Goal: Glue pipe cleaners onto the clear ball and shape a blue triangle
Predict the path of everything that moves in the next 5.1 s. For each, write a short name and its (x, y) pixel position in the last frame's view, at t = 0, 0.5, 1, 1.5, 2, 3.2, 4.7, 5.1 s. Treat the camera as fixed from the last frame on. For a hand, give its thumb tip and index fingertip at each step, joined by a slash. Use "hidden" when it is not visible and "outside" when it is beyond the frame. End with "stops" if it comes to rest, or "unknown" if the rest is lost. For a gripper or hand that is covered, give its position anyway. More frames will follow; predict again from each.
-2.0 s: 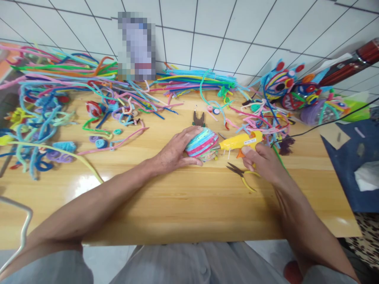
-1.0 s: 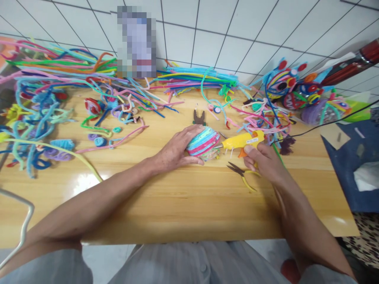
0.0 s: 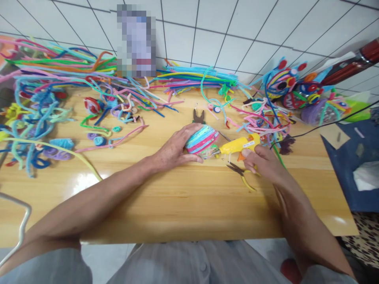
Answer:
left hand: (201, 165)/(205, 126) (200, 168)/(205, 127) (201, 167)/(205, 128) (201, 166)/(204, 128) (201, 166)/(206, 129) (200, 163)/(205, 129) (206, 163)/(212, 128) (205, 164)/(212, 128)
right hand: (239, 150)/(251, 167) (240, 146)/(248, 159) (239, 145)/(250, 154) (238, 148)/(245, 154) (237, 148)/(245, 155) (235, 148)/(238, 152) (241, 144)/(247, 156) (240, 147)/(249, 160)

